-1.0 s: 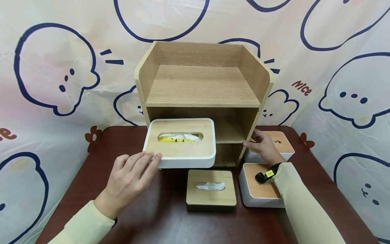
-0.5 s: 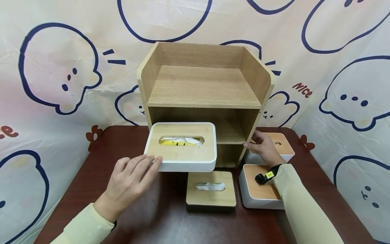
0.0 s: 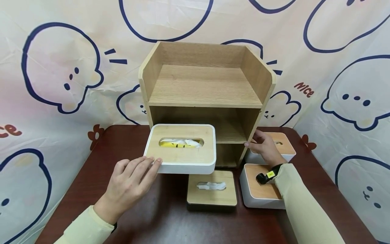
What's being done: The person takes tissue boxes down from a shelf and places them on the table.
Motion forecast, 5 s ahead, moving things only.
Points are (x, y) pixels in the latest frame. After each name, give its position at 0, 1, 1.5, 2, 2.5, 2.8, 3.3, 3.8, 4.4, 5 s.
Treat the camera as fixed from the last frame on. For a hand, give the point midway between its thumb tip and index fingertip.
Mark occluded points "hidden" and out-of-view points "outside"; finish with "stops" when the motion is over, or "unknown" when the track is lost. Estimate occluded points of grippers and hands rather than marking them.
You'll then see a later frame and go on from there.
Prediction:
white tissue box with light wooden lid and yellow tissue pack: (181, 147) (177, 152) (173, 157) (170, 158) (167, 160) (164, 163) (160, 165) (156, 167) (152, 170) (151, 174)
left hand: (152, 164) (146, 170) (142, 174) (139, 175) (136, 178) (132, 180) (127, 182) (124, 185) (120, 188) (119, 191)

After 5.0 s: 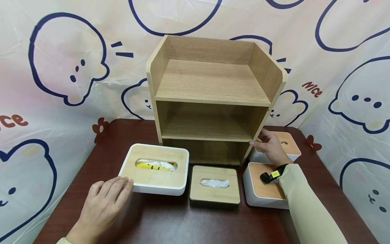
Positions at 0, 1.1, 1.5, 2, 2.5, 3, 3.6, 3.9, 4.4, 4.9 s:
white tissue box with light wooden lid and yellow tissue pack: (155, 169) (155, 174) (154, 176) (154, 177) (153, 177) (153, 179) (152, 180) stops
left hand: (123, 185) (124, 191) (122, 191) (123, 192) (123, 191) (123, 192) (121, 192) stops

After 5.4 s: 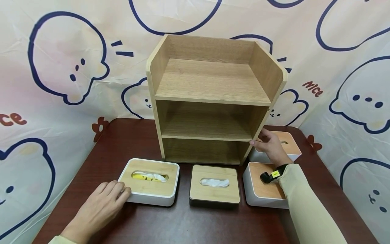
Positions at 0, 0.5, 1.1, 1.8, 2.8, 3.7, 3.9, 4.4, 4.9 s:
left hand: (119, 192) (120, 193) (122, 195) (122, 199) (122, 199) (124, 201) (122, 198) (121, 196) (116, 192)
right hand: (247, 132) (247, 133) (247, 133) (247, 133) (247, 133) (251, 129) (251, 127) (252, 125) (251, 130)

